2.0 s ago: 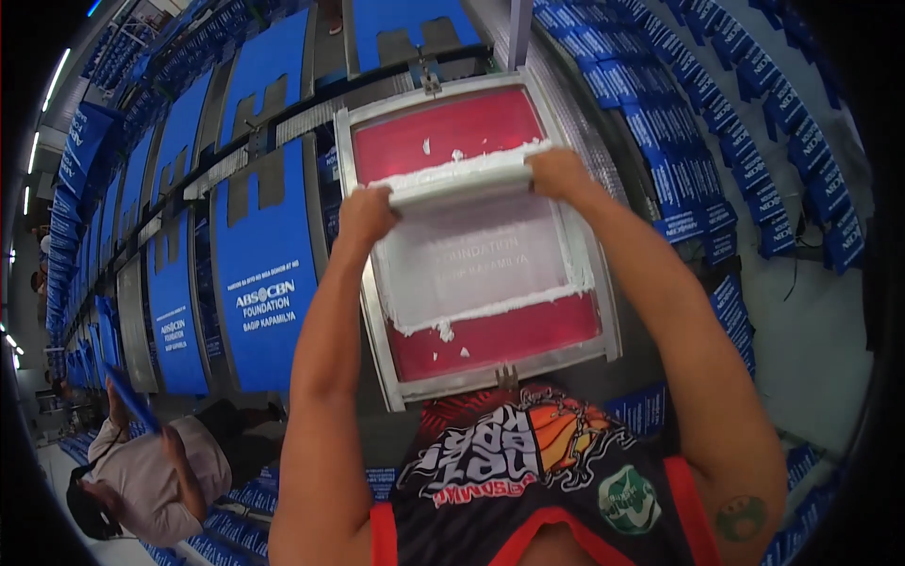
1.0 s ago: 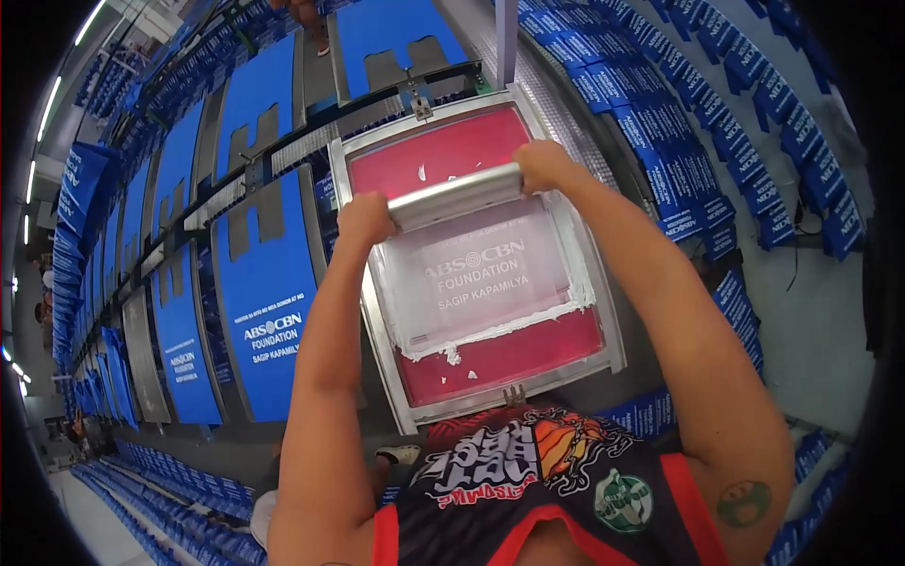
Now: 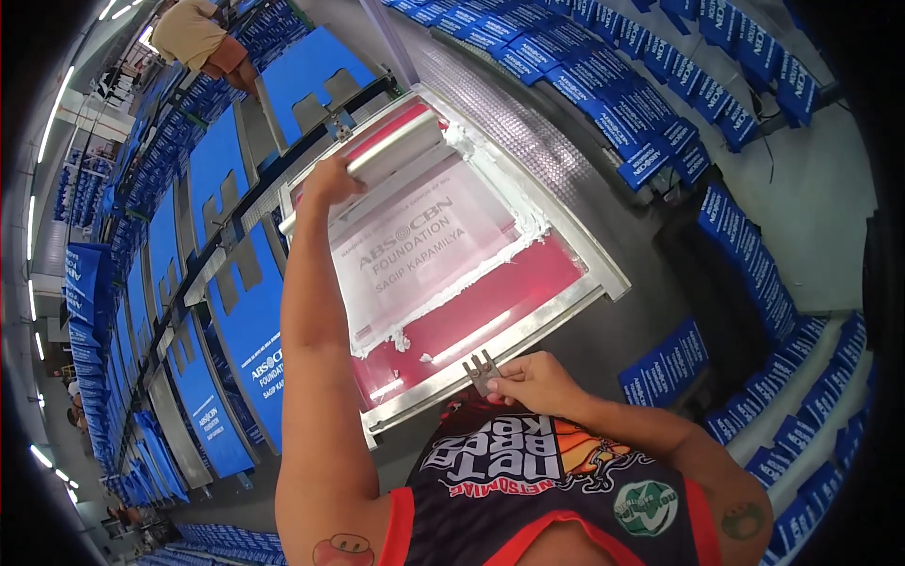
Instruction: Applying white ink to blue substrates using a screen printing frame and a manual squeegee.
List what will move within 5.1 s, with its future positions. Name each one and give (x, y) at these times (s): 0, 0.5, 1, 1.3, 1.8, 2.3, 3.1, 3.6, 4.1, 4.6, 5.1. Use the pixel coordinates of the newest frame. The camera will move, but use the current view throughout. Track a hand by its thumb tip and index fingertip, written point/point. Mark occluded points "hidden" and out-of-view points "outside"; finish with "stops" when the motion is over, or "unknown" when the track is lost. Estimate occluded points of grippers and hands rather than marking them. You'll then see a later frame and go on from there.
metal-handled squeegee: (363, 167) (427, 279) (384, 220) (403, 256) (340, 292) (520, 159) (436, 14) (338, 3) (341, 26) outside outside
screen printing frame with red mesh: (427, 250) (427, 246) (422, 249) (429, 251) (432, 247) (586, 139) outside outside outside outside outside
left hand: (363, 190)/(354, 169) (414, 287)/(420, 271) (378, 232)/(381, 224) (400, 267)/(389, 258) (333, 303)/(332, 299) (510, 166)/(496, 165) (433, 17)/(425, 24) (344, 5)/(338, 14) (350, 23)/(345, 35) outside/(387, 2) outside
right hand: (493, 384)/(488, 385) (497, 373)/(498, 377) (497, 378)/(498, 379) (508, 372)/(521, 374) (561, 231)/(564, 252) (697, 150)/(689, 173) outside outside outside outside outside

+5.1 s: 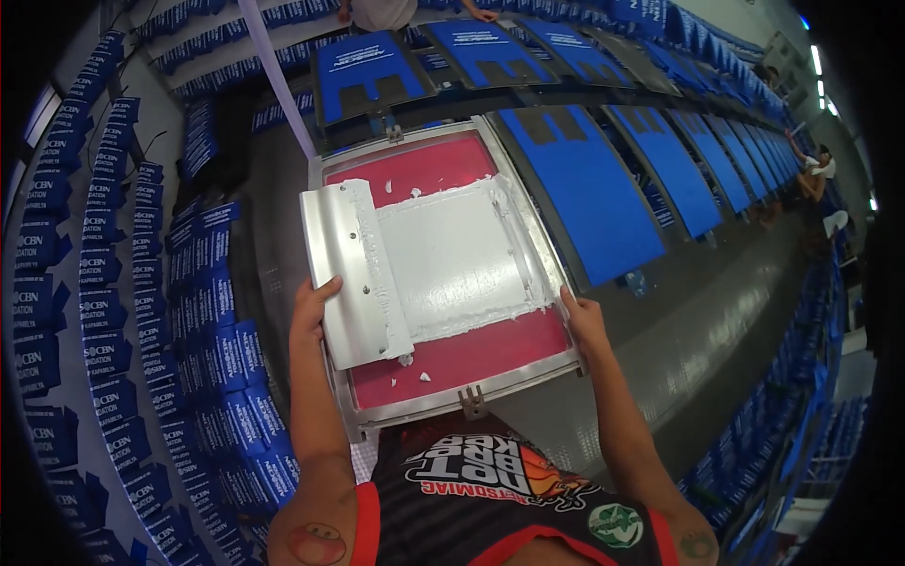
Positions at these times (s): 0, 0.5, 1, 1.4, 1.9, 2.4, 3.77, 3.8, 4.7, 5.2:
metal-handled squeegee: (352, 273) (346, 269) (383, 232) (422, 254) (447, 317) (428, 261) (397, 198) (396, 190) (409, 200) (440, 308)
screen printing frame with red mesh: (438, 266) (429, 259) (429, 257) (427, 267) (417, 262) (417, 262) (417, 262) (417, 262) (427, 263) (432, 256)
left hand: (339, 277)/(334, 272) (335, 271)/(332, 269) (374, 249)/(363, 227) (400, 258)/(411, 241) (422, 330)/(435, 309) (364, 294)/(364, 286) (397, 212)/(390, 196) (395, 207)/(390, 190) (404, 209)/(404, 192) (431, 318)/(434, 298)
right hand: (563, 288)/(560, 305) (547, 276)/(548, 291) (505, 379)/(509, 375) (472, 398)/(473, 403) (503, 332)/(505, 302) (497, 245)/(496, 245) (471, 290)/(477, 282) (477, 321)/(487, 320) (472, 396)/(469, 402) (469, 394)/(467, 398)

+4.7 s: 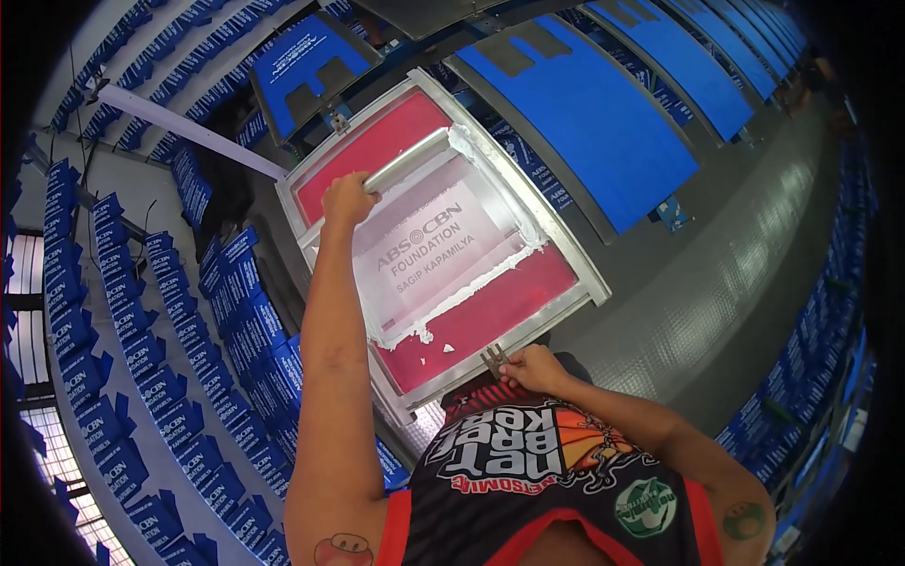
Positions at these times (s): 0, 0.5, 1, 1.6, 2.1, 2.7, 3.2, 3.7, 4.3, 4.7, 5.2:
metal-handled squeegee: (380, 185) (443, 290) (414, 251) (340, 281) (507, 150) (501, 150) (526, 126) (594, 127) (636, 168) (621, 164) (615, 152)
screen printing frame with red mesh: (426, 239) (427, 231) (425, 230) (444, 230) (593, 134) (591, 131) (593, 124) (574, 138) stops
left hand: (378, 198)/(372, 180) (437, 303)/(434, 281) (409, 255)/(402, 242) (330, 279)/(330, 275) (500, 147)/(487, 152) (498, 150)/(478, 159) (530, 128)/(512, 124) (583, 136)/(586, 119) (629, 180)/(626, 162) (574, 196)/(572, 189) (568, 189)/(567, 180)
right hand: (503, 368)/(503, 373) (500, 366)/(500, 369) (507, 367)/(526, 368) (592, 218)/(587, 244) (698, 144)/(689, 163) (692, 138)/(686, 158) (697, 154)/(699, 156) (663, 244)/(661, 251) (684, 181)/(677, 156) (655, 131)/(653, 133) (652, 122)/(647, 122)

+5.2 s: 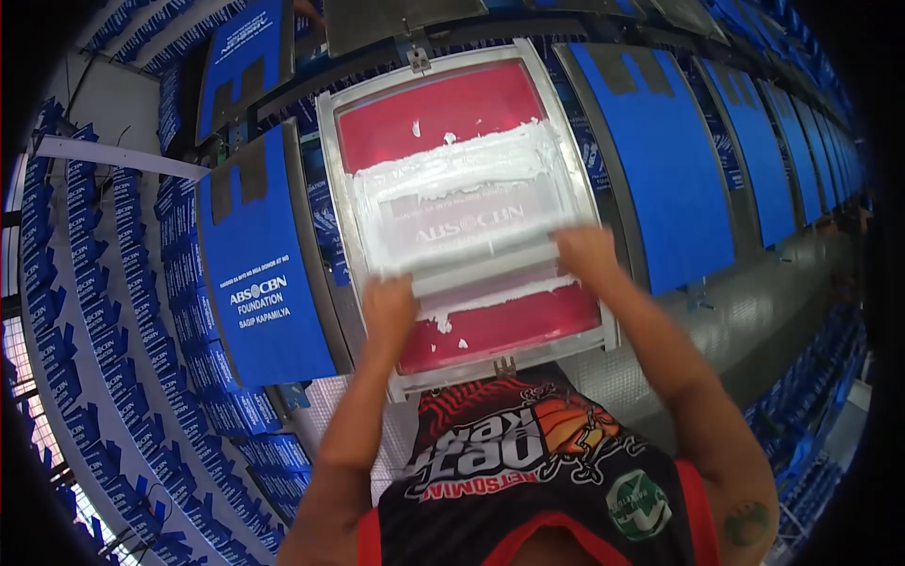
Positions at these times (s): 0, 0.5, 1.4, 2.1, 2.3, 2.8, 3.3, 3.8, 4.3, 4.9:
metal-handled squeegee: (482, 266) (480, 262) (451, 158) (482, 273) (457, 172) (443, 134) (436, 120) (441, 152) (480, 290) (446, 206)
screen printing frame with red mesh: (461, 215) (461, 215) (461, 215) (461, 215) (461, 215) (461, 215) (474, 228) (465, 224) (472, 215) (473, 217)
left hand: (403, 293)/(407, 283) (401, 292)/(402, 282) (392, 199)/(380, 178) (401, 288)/(404, 283) (390, 207)/(382, 194) (435, 154)/(429, 129) (429, 137)/(422, 113) (437, 166)/(434, 142) (467, 301)/(471, 277) (433, 233)/(420, 206)
right hand: (561, 240)/(556, 237) (558, 237)/(555, 237) (541, 173)/(532, 138) (560, 245)/(557, 244) (538, 158)/(532, 154) (520, 371)/(530, 379) (506, 398)/(502, 400) (503, 379)/(503, 383) (499, 375)/(499, 380) (518, 371)/(529, 375)

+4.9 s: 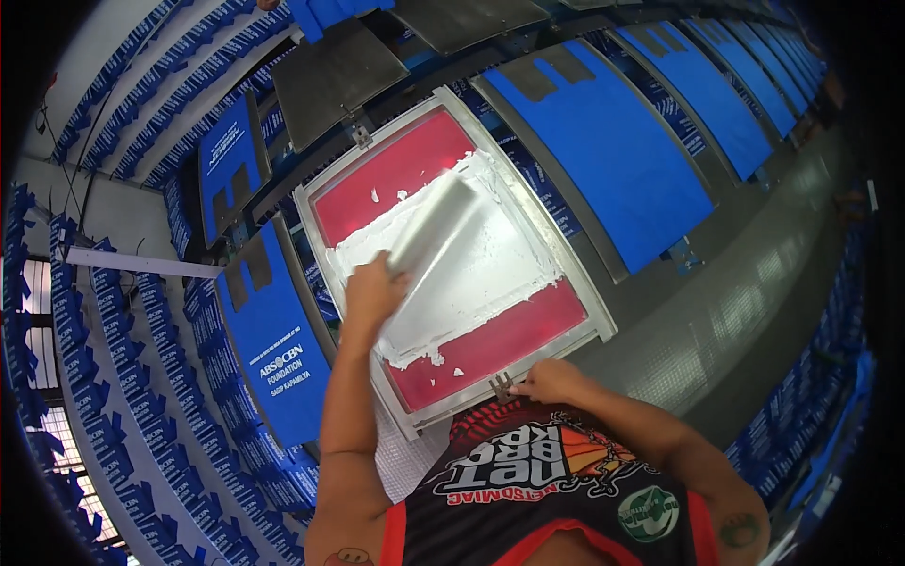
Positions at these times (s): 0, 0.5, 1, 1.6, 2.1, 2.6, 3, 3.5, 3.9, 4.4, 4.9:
metal-handled squeegee: (410, 255) (352, 295) (527, 181) (542, 169) (607, 151) (653, 196) (648, 204) (625, 183) (596, 136) (584, 115) (567, 83)
screen printing frame with red mesh: (443, 258) (448, 256) (589, 173) (599, 167) (591, 165) (604, 160) (613, 154) stops
left hand: (404, 280)/(389, 260) (341, 301)/(337, 299) (521, 184)/(504, 185) (544, 172)/(524, 172) (590, 158)/(596, 142) (640, 210)/(642, 192) (614, 240)/(609, 226) (582, 216)/(571, 207) (559, 173)/(547, 165) (542, 146)/(528, 135) (572, 102)/(553, 83)
right hand: (517, 386)/(533, 388) (586, 256)/(584, 274) (708, 187)/(701, 199) (704, 173)/(703, 174) (671, 285)/(670, 291) (685, 275)/(682, 274) (687, 187)/(687, 177) (670, 163)/(661, 154) (647, 127)/(640, 120) (633, 106)/(623, 96) (688, 277)/(689, 288)

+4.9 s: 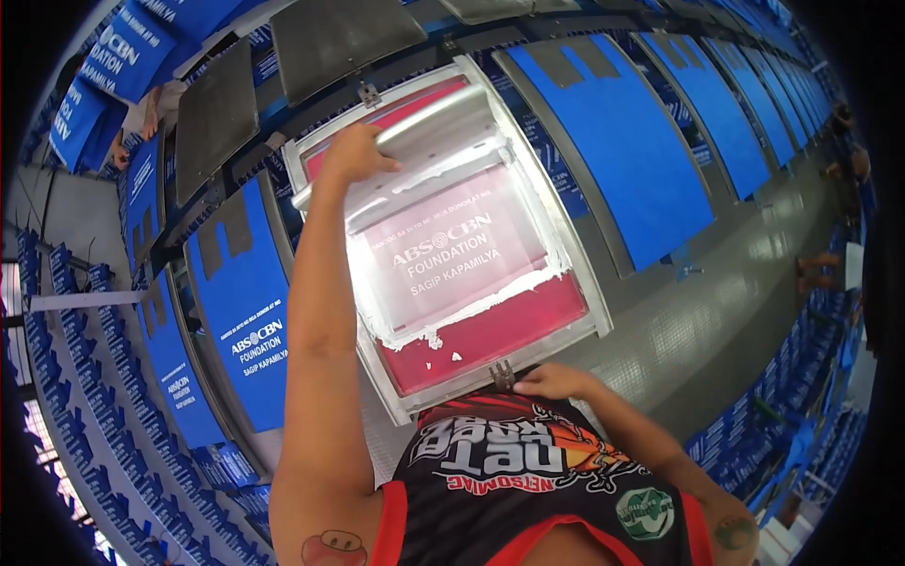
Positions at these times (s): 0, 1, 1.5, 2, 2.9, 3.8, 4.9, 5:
metal-handled squeegee: (397, 144) (395, 138) (395, 138) (399, 155) (404, 163) (449, 281) (473, 307) (477, 327)
left hand: (396, 172)/(383, 144) (396, 161)/(386, 127) (394, 162)/(384, 128) (399, 171)/(388, 140) (402, 182)/(400, 158) (444, 293)/(441, 269) (432, 338)/(418, 325) (412, 351)/(404, 344)
right hand: (515, 384)/(526, 387) (518, 402)/(513, 404) (517, 400)/(513, 403) (511, 388)/(508, 387) (508, 382)/(507, 384) (504, 380)/(503, 382) (539, 272)/(536, 262) (543, 280)/(541, 281)

